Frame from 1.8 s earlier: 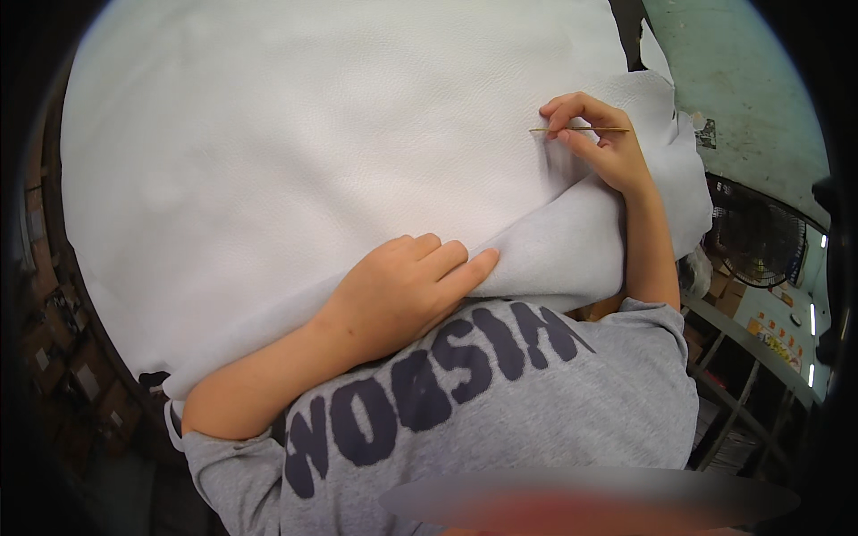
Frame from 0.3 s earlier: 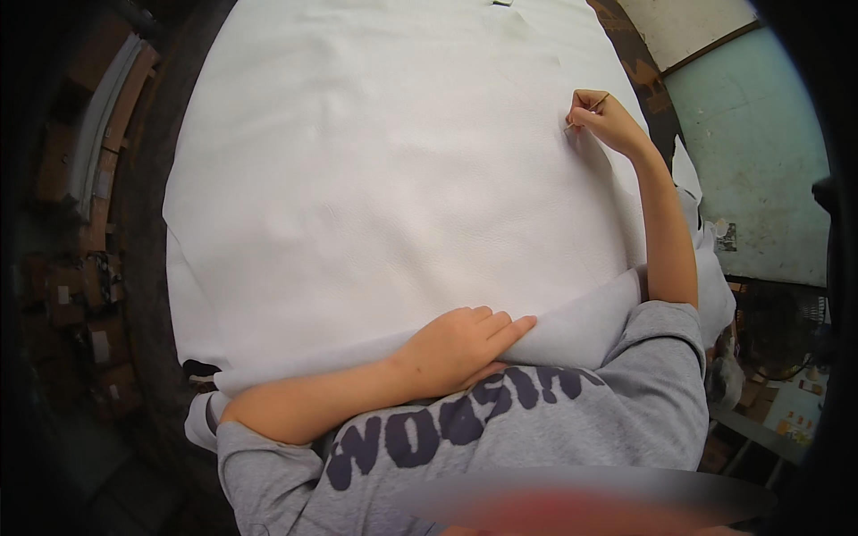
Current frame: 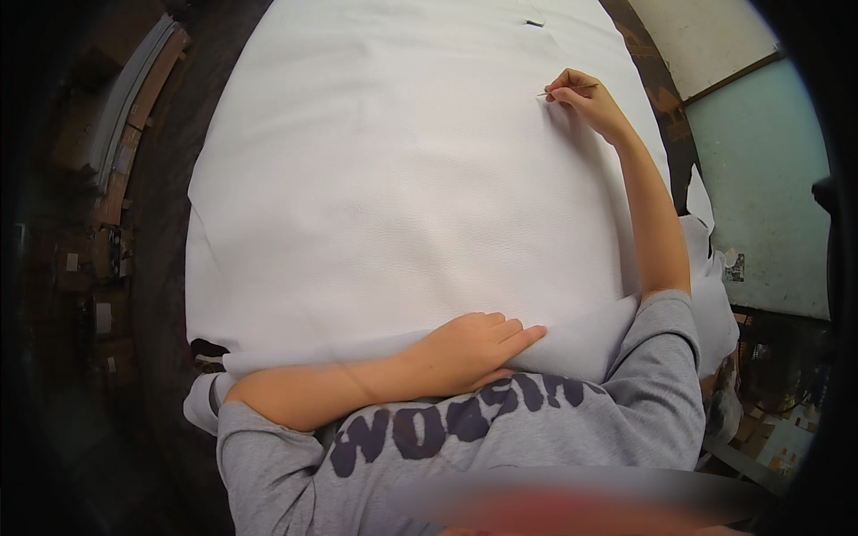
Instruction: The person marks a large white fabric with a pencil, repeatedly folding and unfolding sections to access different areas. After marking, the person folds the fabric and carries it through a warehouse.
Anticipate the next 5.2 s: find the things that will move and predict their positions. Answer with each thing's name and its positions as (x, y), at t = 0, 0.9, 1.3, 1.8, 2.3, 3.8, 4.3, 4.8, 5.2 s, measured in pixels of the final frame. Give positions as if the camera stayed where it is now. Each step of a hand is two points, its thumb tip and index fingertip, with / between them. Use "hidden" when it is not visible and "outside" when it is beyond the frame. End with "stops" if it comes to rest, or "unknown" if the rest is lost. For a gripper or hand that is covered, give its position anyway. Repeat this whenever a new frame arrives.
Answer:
large white leather sheet: (429, 194) (401, 164) (401, 173) (425, 177) (425, 147) (408, 186) (415, 173) (420, 173) (411, 163)
thin gold marking pencil: (563, 90) (296, 211) (245, 302) (307, 256) (383, 205) (426, 93) (396, 54) (401, 53) (393, 14)
left hand: (510, 376)/(539, 331) (525, 369)/(546, 326) (514, 372)/(511, 353) (511, 372)/(511, 350) (522, 377)/(543, 330) (518, 374)/(545, 327) (514, 370)/(549, 322) (514, 369)/(547, 321) (505, 353)/(537, 326)
right hand: (556, 91)/(555, 96) (290, 226)/(287, 234) (252, 319)/(245, 315) (255, 309)/(254, 302) (376, 224)/(381, 218) (413, 108)/(412, 112) (383, 62)/(381, 68) (390, 66)/(389, 69) (387, 14)/(385, 14)

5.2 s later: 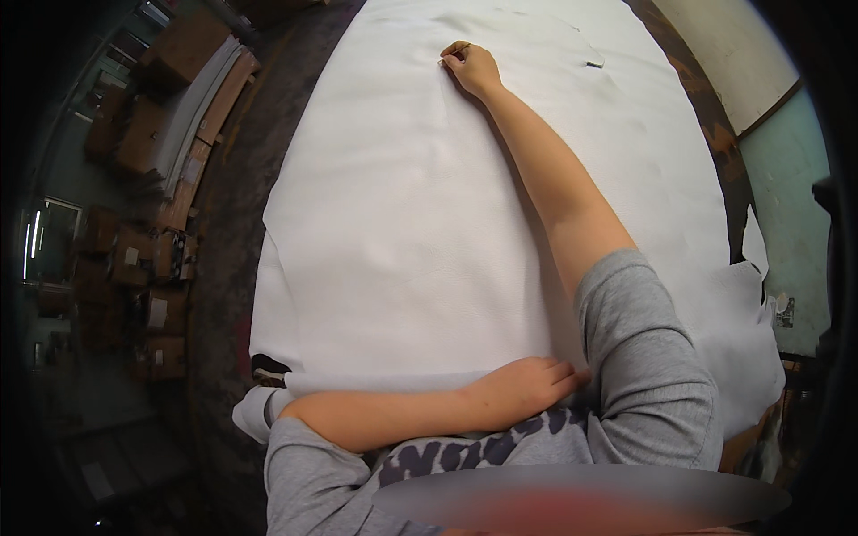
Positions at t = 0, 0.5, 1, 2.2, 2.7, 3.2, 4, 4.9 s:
large white leather sheet: (476, 208) (463, 230) (463, 224) (452, 229) (454, 226) (441, 221) (497, 184) (509, 219)
thin gold marking pencil: (454, 54) (343, 137) (400, 120) (393, 76) (404, 67) (347, 89) hidden (605, 119)
left hand: (552, 397)/(585, 373) (552, 403)/(575, 381) (561, 408)/(591, 373) (565, 405)/(581, 388) (570, 400)/(588, 385) (573, 398)/(588, 391) (554, 415)/(590, 373) (558, 415)/(594, 373)
right hand: (449, 54)/(447, 54) (335, 141)/(337, 146) (389, 127)/(391, 135) (386, 79)/(389, 83) (396, 63)/(400, 63) (335, 91)/(342, 101) (383, 189)/(398, 196) (594, 106)/(586, 126)

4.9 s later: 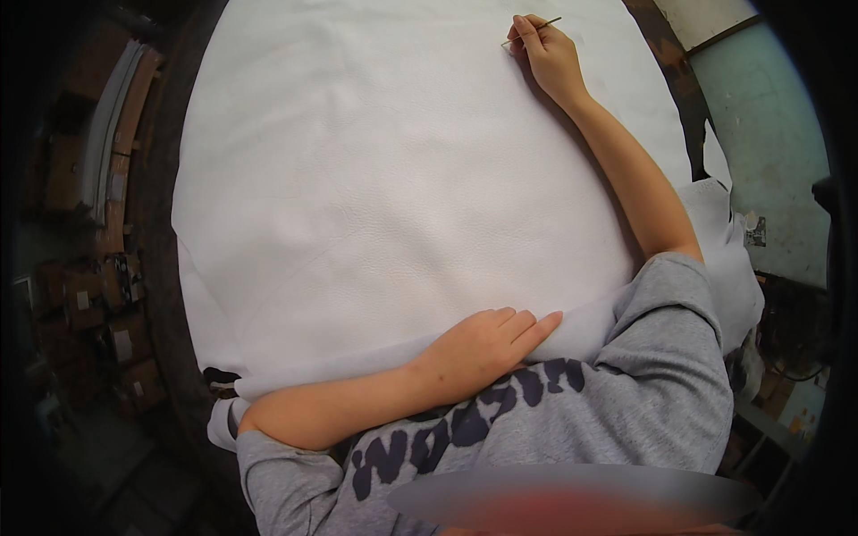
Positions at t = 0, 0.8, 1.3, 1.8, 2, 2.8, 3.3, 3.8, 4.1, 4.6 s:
large white leather sheet: (429, 154) (437, 146) (430, 155) (417, 165) (414, 163) (391, 173) (395, 161) (394, 169) (394, 169) (397, 185)
thin gold marking pencil: (532, 31) (525, 90) (546, 52) (536, 87) (538, 93) (450, 151) (448, 110) (415, 72) (409, 72) (456, 126)
right hand: (518, 17)/(510, 41) (501, 82)/(503, 108) (535, 40)/(523, 64) (523, 72)/(515, 99) (521, 81)/(517, 109) (423, 144)/(429, 165) (429, 99)/(422, 130) (389, 70)/(408, 96) (386, 68)/(400, 92) (436, 127)/(429, 142)

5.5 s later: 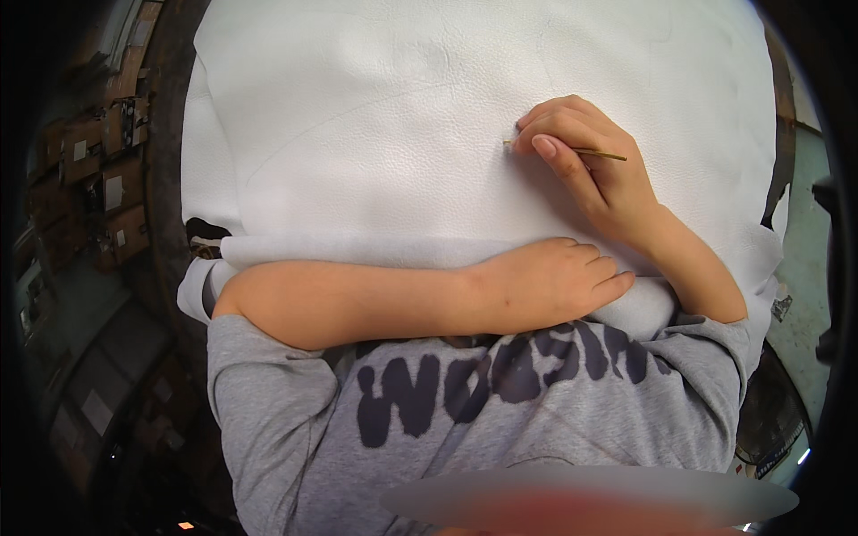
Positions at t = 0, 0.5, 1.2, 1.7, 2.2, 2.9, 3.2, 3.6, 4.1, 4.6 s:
large white leather sheet: (476, 80) (476, 76) (471, 32) (470, 27) (496, 89) (549, 96) (557, 91) (535, 91) (537, 88) (544, 91)
thin gold marking pencil: (566, 149) (570, 155) (412, 144) (331, 117) (493, 141) (658, 206) (668, 198) (662, 198) (656, 192) (652, 202)
left hand: (583, 311)/(623, 275) (584, 315)/(625, 277) (594, 295)/(620, 277) (598, 300)/(624, 275) (578, 324)/(629, 279) stops
right hand: (531, 147)/(528, 147) (530, 149)/(534, 150) (376, 162)/(384, 157) (304, 143)/(316, 143) outside (649, 197)/(634, 186) (660, 182)/(650, 180) (651, 185)/(638, 182) (641, 178)/(628, 171) (645, 192)/(633, 181)

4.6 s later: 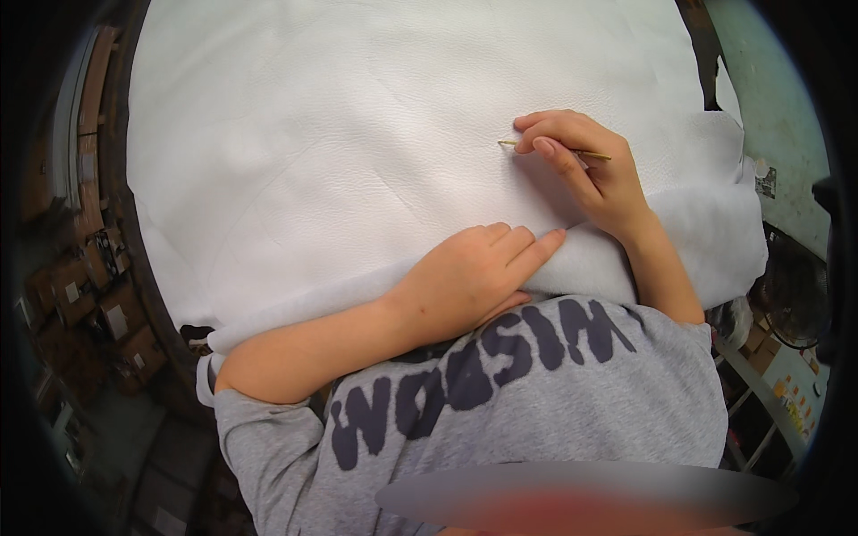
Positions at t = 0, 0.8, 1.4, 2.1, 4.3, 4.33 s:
large white leather sheet: (402, 100) (430, 84) (424, 97) (441, 82) (395, 194) (390, 201)
thin gold marking pencil: (554, 149) (623, 70) (617, 77) (617, 65) (505, 69) (501, 71)
left hand: (531, 302)/(562, 235) (524, 302)/(556, 231) (528, 300)/(560, 229) (525, 301)/(557, 232) (480, 266)/(494, 242) (476, 291)/(491, 270)
right hand: (539, 144)/(527, 138) (632, 61)/(594, 53) (626, 65)/(586, 76) (609, 64)/(588, 53) (486, 63)/(478, 76) (481, 61)/(471, 74)

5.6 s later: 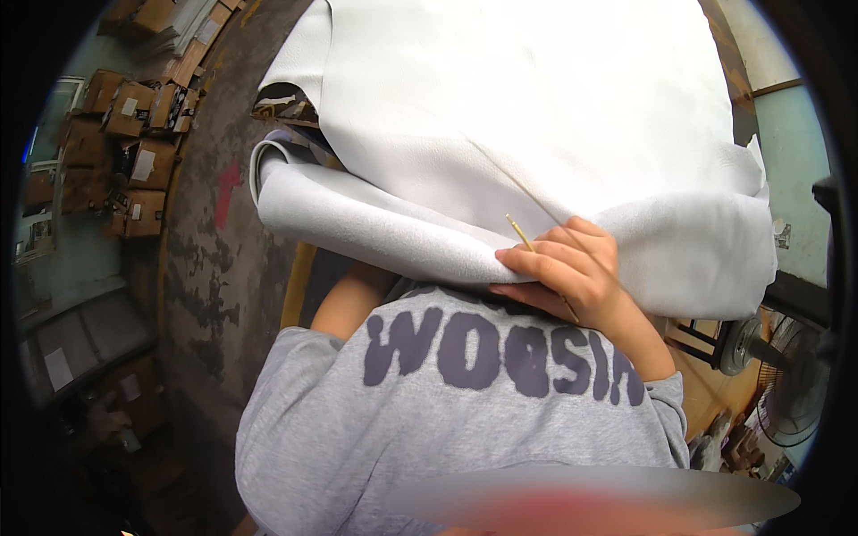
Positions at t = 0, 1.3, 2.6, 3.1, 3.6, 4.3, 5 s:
large white leather sheet: (523, 121) (573, 119) (556, 93) (575, 32) (578, 44) (543, 73) (533, 80)
thin gold marking pencil: (540, 263) (713, 215) hidden hidden hidden (632, 78) (604, 69)
left hand: (434, 191)/(422, 162) (386, 215)/(376, 199) (387, 220)/(380, 211) (431, 43)/outside (456, 104)/(465, 70) (466, 199)/(473, 195) (457, 196)/(465, 200)
right hand: (496, 283)/(507, 254) (714, 209)/(698, 182) (630, 300)/(672, 280) (685, 123)/(711, 99) (680, 183)/(691, 156) (630, 77)/(613, 75) (598, 69)/(596, 75)

